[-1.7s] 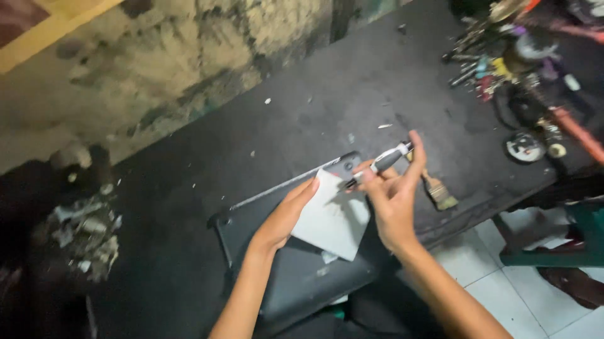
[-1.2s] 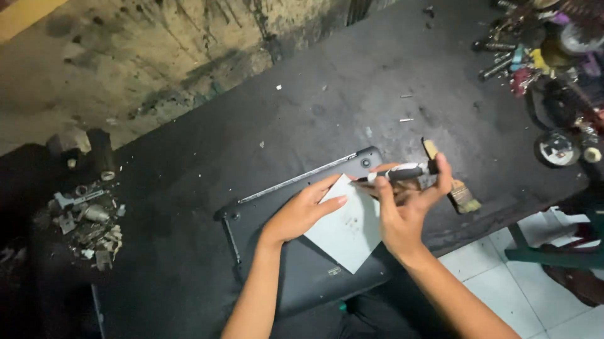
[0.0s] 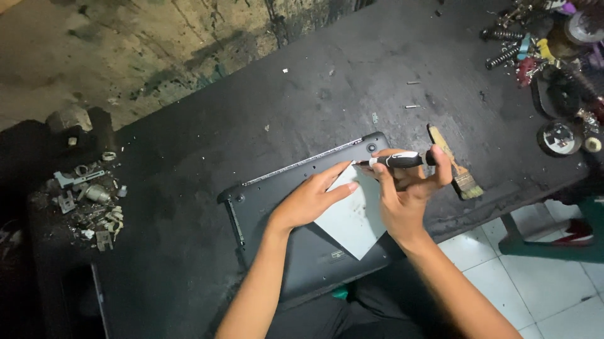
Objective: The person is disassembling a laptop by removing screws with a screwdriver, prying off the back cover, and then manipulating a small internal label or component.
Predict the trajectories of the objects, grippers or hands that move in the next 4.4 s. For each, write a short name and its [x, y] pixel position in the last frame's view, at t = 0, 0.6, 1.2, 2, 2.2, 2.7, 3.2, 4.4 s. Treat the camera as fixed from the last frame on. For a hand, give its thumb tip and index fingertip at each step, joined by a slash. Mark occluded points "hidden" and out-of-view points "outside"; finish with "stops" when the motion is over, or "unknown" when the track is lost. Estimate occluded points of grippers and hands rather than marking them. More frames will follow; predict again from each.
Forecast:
black and white screwdriver: [396, 161] [377, 164] [380, 167] [384, 162] [383, 163] [383, 163] [384, 161] [392, 160]
right hand: [379, 163]/[433, 145] [357, 167]/[394, 150] [360, 170]/[408, 157] [364, 166]/[414, 148] [355, 168]/[408, 150] [358, 168]/[410, 151] [360, 166]/[415, 145] [372, 163]/[426, 143]

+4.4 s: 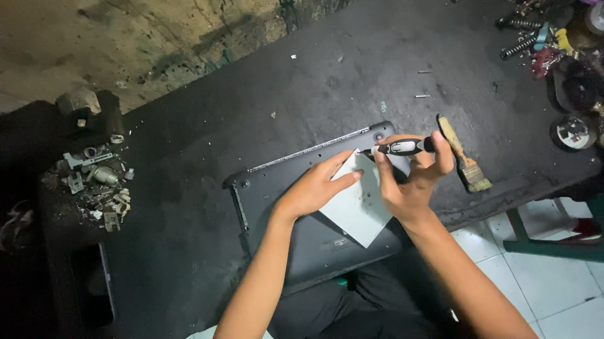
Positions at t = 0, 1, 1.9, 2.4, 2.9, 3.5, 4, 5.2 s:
black and white screwdriver: [399, 148] [392, 149] [396, 145] [404, 146] [421, 94] [399, 106] hidden [507, 171]
silver laptop optical drive: [360, 199] [358, 199] [358, 199] [358, 199] [358, 198] [356, 200] [356, 200] [362, 175]
left hand: [364, 177]/[364, 152] [363, 175]/[361, 150] [367, 175]/[361, 150] [364, 176]/[359, 151] [358, 173]/[363, 164] [358, 179]/[355, 156] [357, 178]/[355, 155] [349, 158]/[358, 139]
right hand: [379, 151]/[435, 130] [372, 153]/[422, 134] [373, 150]/[431, 127] [377, 151]/[448, 131] [407, 94]/[437, 88] [393, 114]/[397, 102] [411, 119]/[364, 115] [512, 232]/[500, 138]

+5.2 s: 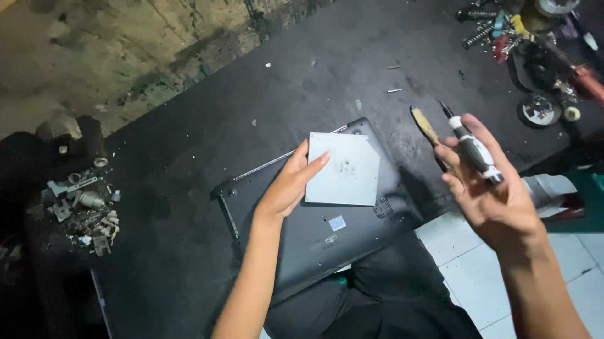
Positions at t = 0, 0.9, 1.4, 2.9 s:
black and white screwdriver: [472, 148] [345, 193] [337, 186] [317, 202]
left hand: [328, 154]/[335, 136] [335, 162]/[327, 134] [334, 160]/[318, 134] [330, 161]/[320, 135]
right hand: [481, 203]/[464, 119] [328, 200]/[371, 173] [329, 197]/[356, 172] [313, 204]/[322, 203]

